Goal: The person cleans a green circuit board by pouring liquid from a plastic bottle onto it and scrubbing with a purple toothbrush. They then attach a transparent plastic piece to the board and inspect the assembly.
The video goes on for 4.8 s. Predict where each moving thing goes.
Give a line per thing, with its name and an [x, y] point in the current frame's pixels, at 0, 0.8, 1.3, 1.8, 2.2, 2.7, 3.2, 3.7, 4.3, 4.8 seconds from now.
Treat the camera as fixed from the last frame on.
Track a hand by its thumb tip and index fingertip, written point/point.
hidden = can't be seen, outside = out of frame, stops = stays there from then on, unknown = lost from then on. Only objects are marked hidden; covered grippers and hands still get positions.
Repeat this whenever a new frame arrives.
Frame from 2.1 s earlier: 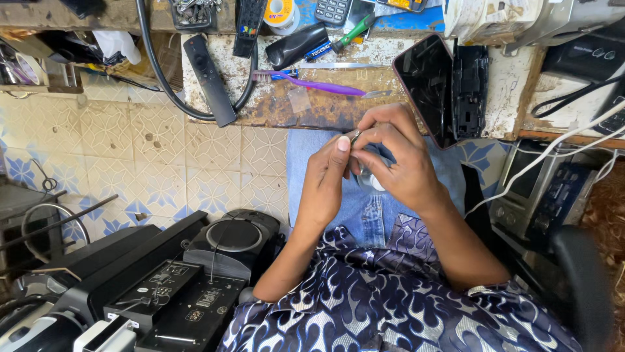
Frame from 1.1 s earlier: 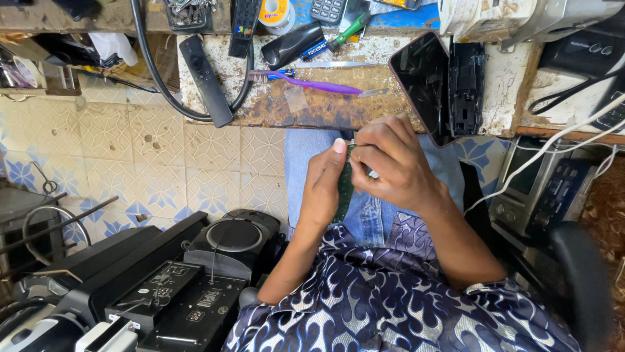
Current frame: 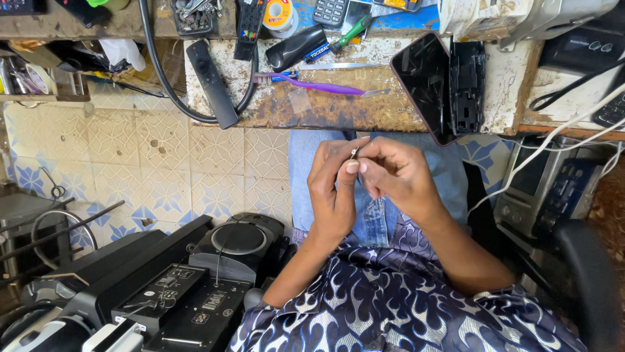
green circuit board: [353, 159] [342, 175] [327, 161] [324, 165] [325, 165] [341, 184] [338, 177] [326, 165] [325, 165] [326, 177]
transparent plastic sheet with metal dots: hidden [345, 167] [346, 166] [347, 168] [350, 168] [352, 170] [347, 171] [341, 173] [351, 177] [343, 181]
left hand: [350, 159]/[363, 136] [315, 148]/[348, 133] [342, 151]/[346, 133] [345, 154]/[346, 135] [346, 153]/[345, 134] [345, 151]/[355, 140] [336, 141]/[349, 130] [322, 137]/[328, 121] [344, 156]/[356, 153] [347, 159]/[362, 152]
right hand: [359, 166]/[354, 169] [348, 173]/[349, 181] [351, 172]/[345, 174] [353, 176]/[344, 176] [358, 174]/[344, 175] [349, 176]/[347, 182] [347, 176]/[346, 188] [343, 183]/[342, 190] [352, 189]/[351, 195] [348, 177]/[348, 199]

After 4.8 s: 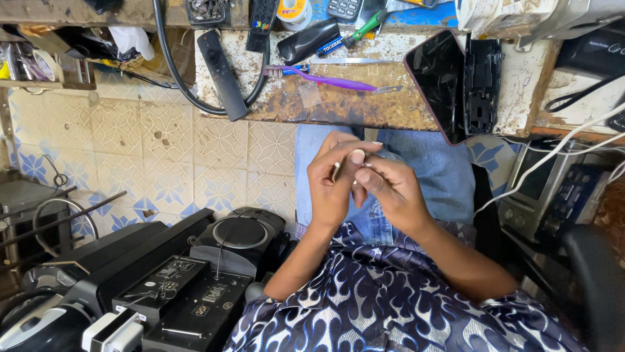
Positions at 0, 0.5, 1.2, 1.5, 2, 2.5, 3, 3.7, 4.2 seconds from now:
green circuit board: [337, 170] [308, 158] [277, 143] [247, 138] [266, 151] [277, 150] [298, 153] [314, 147] [312, 140]
transparent plastic sheet with metal dots: [353, 176] [345, 180] [341, 192] [369, 177] [418, 69] [419, 72] [419, 85] stops
clear plastic bottle with white cap: [377, 153] [377, 153] [377, 153] [377, 153] [377, 153] [377, 153] [366, 166] [345, 204] [364, 174]
left hand: [359, 152]/[375, 146] [306, 132]/[342, 130] [256, 108]/[297, 106] [220, 113]/[255, 100] [248, 124]/[283, 123] [231, 135]/[285, 119] [253, 132]/[299, 108] [282, 141]/[318, 112] [282, 132]/[325, 111]
right hand: [359, 171]/[357, 194] [359, 178]/[348, 199] [368, 211]/[341, 201] [414, 198]/[390, 209] [429, 83]/[421, 76] [406, 138]/[413, 99] [367, 187]/[367, 144] [352, 226]/[359, 170] [384, 202]/[390, 133]

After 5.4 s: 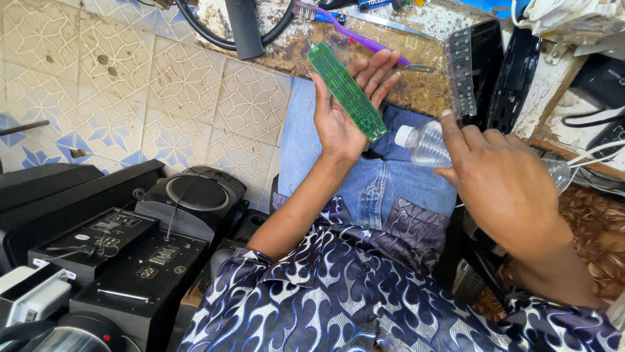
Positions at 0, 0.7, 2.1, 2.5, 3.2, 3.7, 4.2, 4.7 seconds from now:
clear plastic bottle with white cap: [469, 154] [463, 145] [462, 132] [455, 129] [455, 125] [455, 124] [451, 112] [444, 105]
left hand: [314, 74]/[367, 64] [315, 72]/[370, 56] [307, 74]/[377, 43] stops
right hand: [439, 173]/[448, 115] [430, 166]/[444, 106] [429, 147]/[441, 87] [423, 146]/[433, 87] [422, 141]/[434, 78] [423, 138]/[434, 75] [420, 128]/[434, 64] [408, 125]/[422, 54]

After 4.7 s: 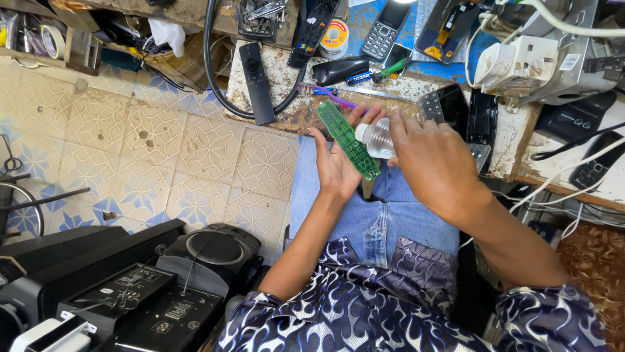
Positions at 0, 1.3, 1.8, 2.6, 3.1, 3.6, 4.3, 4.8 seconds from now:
clear plastic bottle with white cap: [418, 146] [415, 133] [408, 136] [422, 164] [427, 177] [437, 191] [449, 201] [433, 165]
right hand: [394, 165]/[395, 110] [389, 152]/[399, 97] [383, 154]/[392, 97] [398, 179]/[405, 125] [402, 191]/[408, 140] [410, 204]/[415, 154] [421, 215]/[429, 163] [405, 179]/[416, 127]

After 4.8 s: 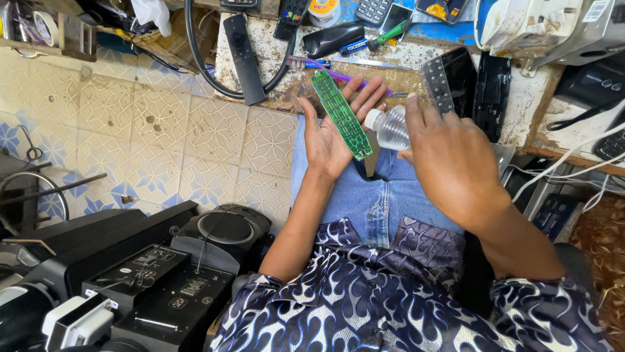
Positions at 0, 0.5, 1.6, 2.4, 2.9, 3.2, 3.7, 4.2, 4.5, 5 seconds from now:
green circuit board: [342, 114] [342, 114] [342, 115] [332, 120] [322, 117] [320, 117] stops
clear plastic bottle with white cap: [432, 141] [425, 130] [430, 130] [445, 31] [442, 24] [440, 29] [428, 29] stops
purple toothbrush: [340, 76] [340, 76] [340, 76] [340, 76] [340, 76] [340, 76] [340, 75] [370, 84] [372, 145] [383, 140]
left hand: [301, 96]/[362, 77] [302, 95]/[363, 76] [302, 97]/[363, 77] [292, 105]/[352, 83] [280, 105]/[338, 79] [280, 105]/[334, 76] [287, 101]/[331, 78] [288, 100]/[330, 78] [289, 102]/[325, 88] [291, 100]/[325, 91]
right hand: [401, 157]/[412, 99] [394, 148]/[407, 91] [398, 149]/[413, 90] [421, 51]/outside [425, 32]/outside [418, 43]/[482, 7] [373, 78]/[363, 70] [390, 102]/[388, 89] [400, 146]/[376, 139] [414, 136]/[392, 132]

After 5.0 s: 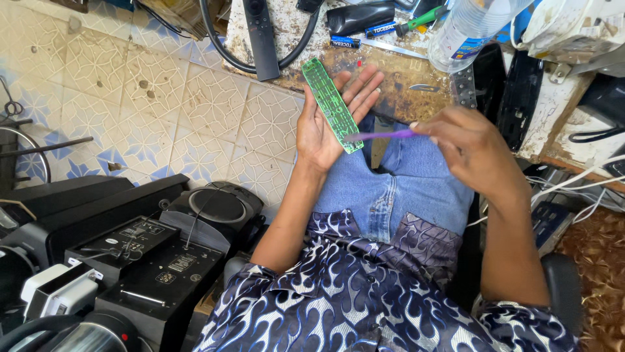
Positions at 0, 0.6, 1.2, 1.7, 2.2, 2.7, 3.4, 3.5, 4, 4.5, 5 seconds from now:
purple toothbrush: [394, 134] [380, 127] [362, 107] [364, 75] [366, 70] [364, 95] [366, 94] [371, 94] [370, 94] [363, 119] [379, 118]
left hand: [309, 82]/[347, 76] [298, 78]/[357, 61] [290, 76]/[353, 58] [341, 107]/[355, 63] [340, 113]/[356, 66] [342, 121]/[359, 70] [346, 125]/[364, 69] [348, 125]/[362, 70] [349, 126]/[363, 69] [349, 128]/[363, 72] [346, 129]/[366, 74]
right hand: [435, 135]/[412, 128] [421, 132]/[394, 123] [401, 115]/[380, 105] [396, 86]/[374, 82] [398, 84]/[380, 79] [392, 112]/[374, 100] [392, 122]/[376, 98] [393, 122]/[380, 97] [389, 124]/[379, 97] [389, 143]/[371, 122] [409, 143]/[390, 123]

